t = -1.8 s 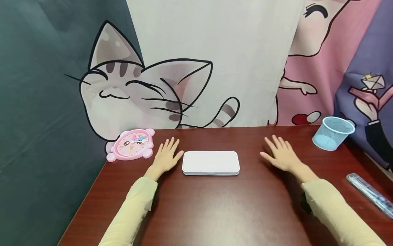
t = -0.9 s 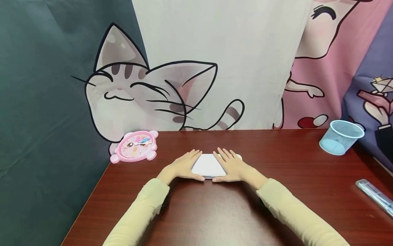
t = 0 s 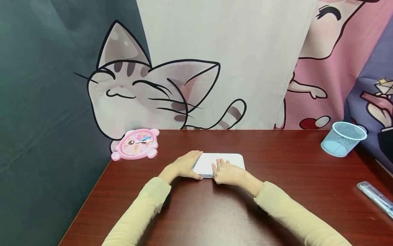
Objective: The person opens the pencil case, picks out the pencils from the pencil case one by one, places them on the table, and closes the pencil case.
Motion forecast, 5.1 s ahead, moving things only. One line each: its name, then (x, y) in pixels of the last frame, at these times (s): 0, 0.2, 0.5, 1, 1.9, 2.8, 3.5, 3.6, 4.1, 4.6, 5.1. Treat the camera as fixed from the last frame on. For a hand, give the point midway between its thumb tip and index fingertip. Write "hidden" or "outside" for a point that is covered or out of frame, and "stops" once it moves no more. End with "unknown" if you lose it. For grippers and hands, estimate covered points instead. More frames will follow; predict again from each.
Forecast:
green pencil: hidden hidden hidden hidden hidden (215, 157) (234, 154) (235, 154) (261, 150) (271, 150) (270, 150)
left hand: (202, 165) (202, 165) (200, 164) (193, 153) unknown
right hand: (214, 169) (215, 170) (231, 168) (242, 149) (234, 160) (229, 162) (245, 155) (250, 155) (276, 151) (284, 152) (283, 152)

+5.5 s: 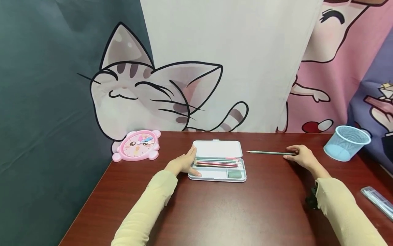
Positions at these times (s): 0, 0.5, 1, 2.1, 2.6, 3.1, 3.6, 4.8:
red pencil: (217, 164) (217, 164) (216, 163) (232, 158) (260, 156) (272, 156) stops
right hand: (285, 153) (239, 157) (228, 165) (245, 160) (273, 159) (285, 158) (285, 157) (229, 165)

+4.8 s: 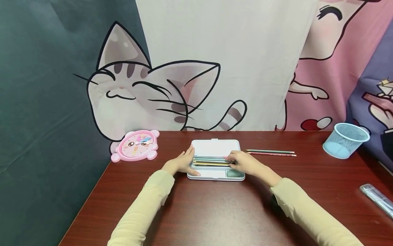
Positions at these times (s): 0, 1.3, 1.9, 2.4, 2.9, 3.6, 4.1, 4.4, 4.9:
black pencil: (215, 161) (233, 159) (263, 158) (274, 158) (273, 156) (270, 160) stops
green pencil: hidden hidden hidden hidden hidden hidden (213, 159) (213, 159) (226, 158)
right hand: (227, 164) (243, 161) (278, 161) (285, 161) (281, 157) (234, 160) (230, 162) (231, 161) (238, 159)

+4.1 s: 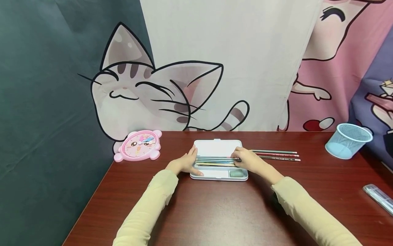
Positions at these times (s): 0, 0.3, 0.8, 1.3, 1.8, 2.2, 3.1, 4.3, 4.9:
green pencil: (217, 159) (218, 159) (236, 158) (264, 161) (282, 163) (284, 162) (287, 165) stops
green pencil: hidden hidden hidden hidden hidden hidden hidden (218, 164) (228, 158)
right hand: (233, 162) (234, 161) (241, 159) (265, 161) (296, 165) (296, 164) (264, 157) (230, 165) (237, 157)

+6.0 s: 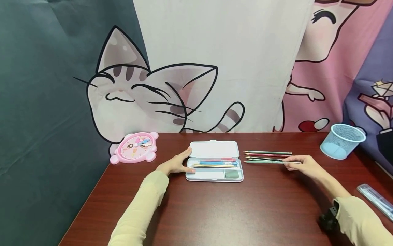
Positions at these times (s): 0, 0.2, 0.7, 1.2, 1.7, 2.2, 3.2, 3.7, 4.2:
green pencil: (273, 162) (273, 163) (269, 160) (262, 158) stops
blue-gray pencil: hidden hidden hidden hidden (210, 167) (211, 168) (243, 158) (272, 163) (272, 162)
right hand: (285, 164) (287, 166) (284, 162) (247, 160) (231, 170) (231, 170) (260, 159) (291, 163) (291, 164)

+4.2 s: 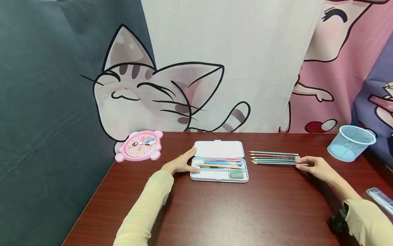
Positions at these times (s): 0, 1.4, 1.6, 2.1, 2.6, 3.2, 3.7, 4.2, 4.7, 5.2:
yellow pencil: (219, 165) (220, 166) (220, 166) (221, 167) (223, 167) (236, 160) (261, 161) (281, 168) (280, 167) (278, 167)
right hand: (298, 165) (233, 168) (233, 169) (232, 170) (232, 169) (246, 162) (272, 163) (295, 170) (291, 170) (273, 160)

